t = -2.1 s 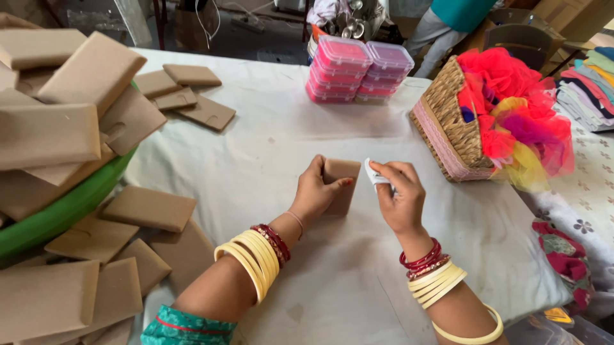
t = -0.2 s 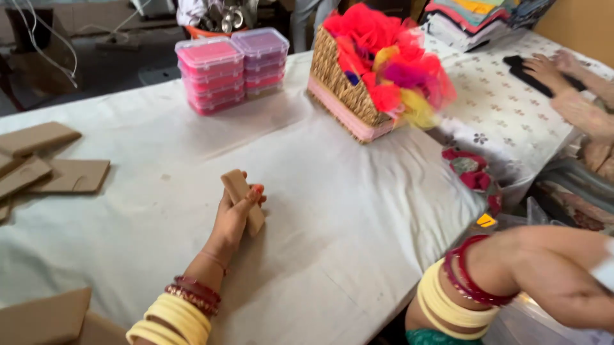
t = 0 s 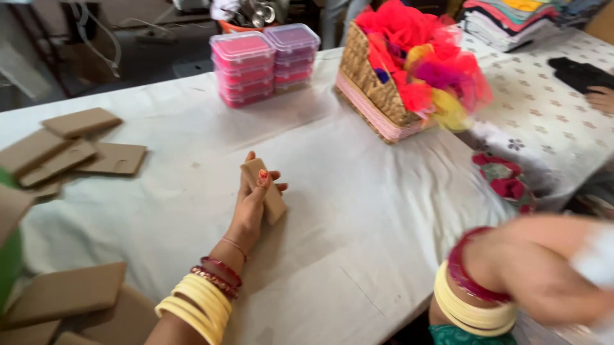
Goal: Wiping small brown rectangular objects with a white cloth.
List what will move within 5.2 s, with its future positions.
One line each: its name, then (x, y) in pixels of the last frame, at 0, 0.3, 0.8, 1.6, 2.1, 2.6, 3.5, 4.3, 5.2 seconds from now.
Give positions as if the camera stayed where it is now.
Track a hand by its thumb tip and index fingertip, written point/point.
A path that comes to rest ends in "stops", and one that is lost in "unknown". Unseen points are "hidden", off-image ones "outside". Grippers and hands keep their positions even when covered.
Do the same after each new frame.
white cloth: (597, 257) (272, 179) (283, 228) (289, 209) (281, 193) (296, 170) (290, 208) (271, 220) (279, 189)
brown rectangular block: (264, 191) (259, 197) (262, 199) (268, 187) (281, 179) (278, 181) (253, 187) (260, 191) (269, 210)
left hand: (266, 174)/(257, 158) (223, 168)/(263, 158) (229, 170)/(276, 165) (274, 180)/(275, 169) (292, 189)/(287, 163) (288, 187)/(283, 161) (225, 162)/(243, 149) (223, 163)/(258, 151) (242, 170)/(285, 165)
right hand: (506, 208)/(535, 190) (283, 177)/(268, 171) (286, 223)/(278, 224) (298, 206)/(288, 199) (288, 191)/(275, 175) (301, 171)/(288, 156) (293, 201)/(283, 204) (280, 227)/(270, 235) (285, 191)/(274, 197)

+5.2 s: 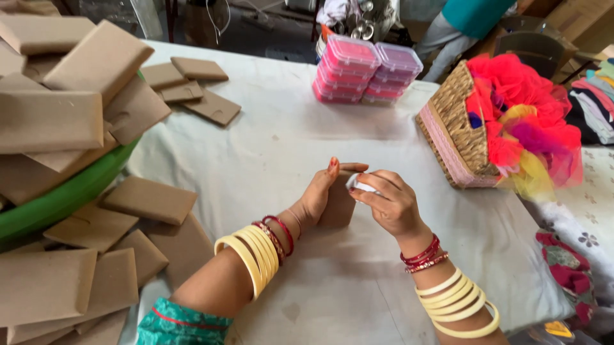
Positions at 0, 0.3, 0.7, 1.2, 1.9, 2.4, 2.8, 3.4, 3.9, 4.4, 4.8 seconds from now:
white cloth: (359, 183) (350, 195) (347, 199) (346, 180) (353, 181) (345, 249) (336, 320) (329, 309) (324, 301) (322, 294) (322, 288)
brown rectangular block: (339, 199) (328, 180) (338, 182) (337, 199) (337, 203) (306, 171) (319, 167) (370, 166) (376, 162) stops
brown rectangular block: (213, 106) (213, 106) (213, 106) (213, 106) (213, 106) (213, 106) (213, 106) (213, 106) (213, 106) (220, 97) (211, 88)
left hand: (333, 154)/(365, 165) (304, 144)/(338, 144) (315, 147)/(347, 149) (326, 150)/(358, 157) (339, 163)/(357, 169) (290, 138)/(304, 135) (315, 140)/(308, 134) (372, 160)/(360, 147) (382, 177)/(371, 143) (240, 105)/(221, 88) (227, 99)/(215, 97)
right hand: (362, 188)/(353, 188) (359, 198)/(344, 198) (352, 198)/(349, 185) (347, 190)/(348, 167) (365, 184)/(358, 174) (322, 261)/(317, 255) (347, 325)/(334, 326) (333, 312)/(308, 302) (332, 308)/(319, 300) (336, 294)/(320, 293) (337, 288)/(320, 289)

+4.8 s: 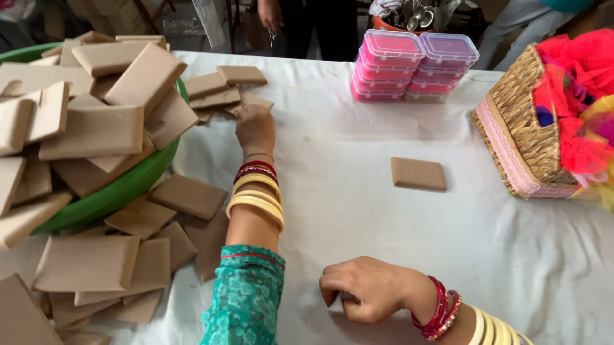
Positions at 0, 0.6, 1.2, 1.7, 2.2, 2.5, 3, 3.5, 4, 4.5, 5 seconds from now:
white cloth: (338, 304) (355, 290) (373, 204) (314, 207) (352, 187) (358, 186) (367, 186) (336, 222) (328, 223) (369, 197) (369, 254)
brown rectangular block: (251, 103) (346, 207) (345, 212) (339, 212) (333, 211) (337, 212) (342, 212) (339, 210) (344, 204) (342, 218) (339, 215)
left hand: (266, 112)/(256, 111) (329, 180)/(322, 176) (337, 246)/(332, 197) (314, 230)/(321, 197) (320, 231)/(325, 188) (321, 218)/(329, 188) (318, 228)/(330, 198) (319, 229)/(330, 200) (319, 223)/(329, 199) (331, 232)/(325, 198) (329, 237)/(327, 203)
right hand: (353, 306)/(337, 305) (377, 287)/(358, 286) (376, 210)/(365, 200) (324, 222)/(312, 211) (351, 190)/(349, 183) (323, 219)/(315, 210) (373, 193)/(365, 186) (352, 223)/(340, 223) (338, 229)/(321, 235) (375, 204)/(363, 195) (376, 252)/(363, 247)

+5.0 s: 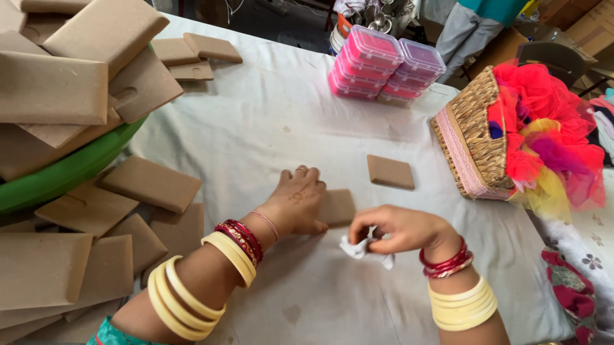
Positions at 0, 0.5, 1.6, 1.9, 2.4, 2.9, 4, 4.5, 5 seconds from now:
white cloth: (365, 249) (365, 180) (361, 178) (363, 193) (395, 222) (357, 188) (335, 220) (335, 188) (354, 243)
brown rectangular block: (332, 208) (350, 220) (352, 206) (352, 209) (355, 203) (348, 209) (352, 206) (334, 202) (349, 209)
left hand: (321, 231)/(319, 195) (357, 247)/(335, 181) (339, 242)/(348, 201) (336, 243)/(348, 205) (330, 227)/(353, 192) (334, 226)/(344, 168) (320, 227)/(341, 160) (319, 230)/(341, 160) (321, 226)/(332, 183)
right hand: (371, 247)/(358, 242) (367, 186)/(362, 172) (370, 183)/(361, 169) (376, 192)/(360, 184) (403, 223)/(383, 217) (371, 194)/(356, 185) (353, 227)/(342, 223) (346, 198)/(337, 190) (360, 245)/(351, 245)

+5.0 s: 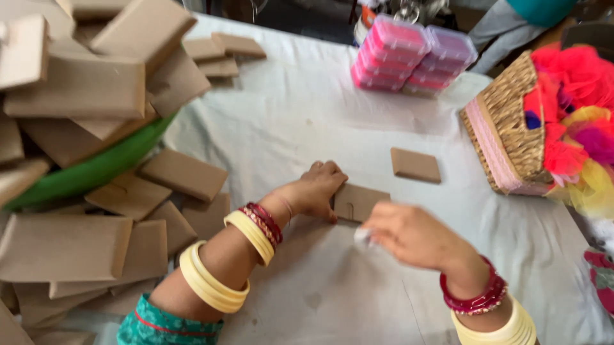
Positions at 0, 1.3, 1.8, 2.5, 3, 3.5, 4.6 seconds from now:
white cloth: (364, 236) (342, 202) (380, 171) (395, 201) (370, 209) (349, 182) (447, 154)
brown rectangular block: (361, 203) (359, 191) (358, 199) (358, 198) (357, 200) (351, 203) (340, 172)
left hand: (333, 220)/(344, 178) (330, 215)/(333, 192) (333, 218)/(333, 190) (333, 219)/(332, 190) (332, 220)/(330, 190) (334, 221)/(334, 190) (336, 172)/(323, 155)
right hand: (370, 238)/(361, 238) (351, 210)/(345, 205) (382, 173)/(380, 164) (393, 205)/(385, 201) (379, 219)/(373, 214) (359, 193)/(350, 184) (462, 149)/(454, 138)

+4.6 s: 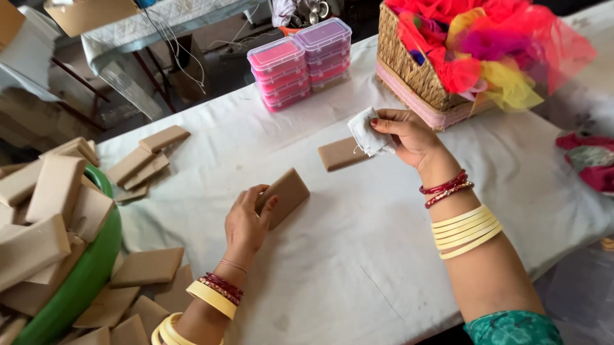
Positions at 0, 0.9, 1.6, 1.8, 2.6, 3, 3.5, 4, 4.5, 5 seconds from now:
white cloth: (369, 132) (391, 147) (406, 146) (403, 149) (398, 150) (387, 146) (332, 178) (317, 212) (338, 178) (308, 208)
brown rectangular block: (282, 198) (302, 142) stops
brown rectangular block: (147, 267) (147, 267) (147, 267) (147, 267) (315, 223) (325, 206) (322, 202) (315, 205) (321, 203) (322, 209)
left hand: (279, 200)/(267, 190) (300, 161)/(287, 130) (267, 170)/(249, 147) (199, 246)/(204, 227) (320, 248)/(313, 205) (319, 230)/(307, 185) (315, 226)/(306, 189) (309, 235)/(309, 191) (318, 224)/(308, 192) (312, 238)/(310, 188)
right hand: (378, 122)/(368, 116) (391, 138)/(388, 141) (407, 140)/(404, 138) (403, 141)/(403, 142) (398, 142)/(396, 143) (385, 140)/(382, 139) (334, 182)/(335, 179) (329, 211)/(314, 214) (350, 178)/(340, 180) (323, 216)/(314, 217)

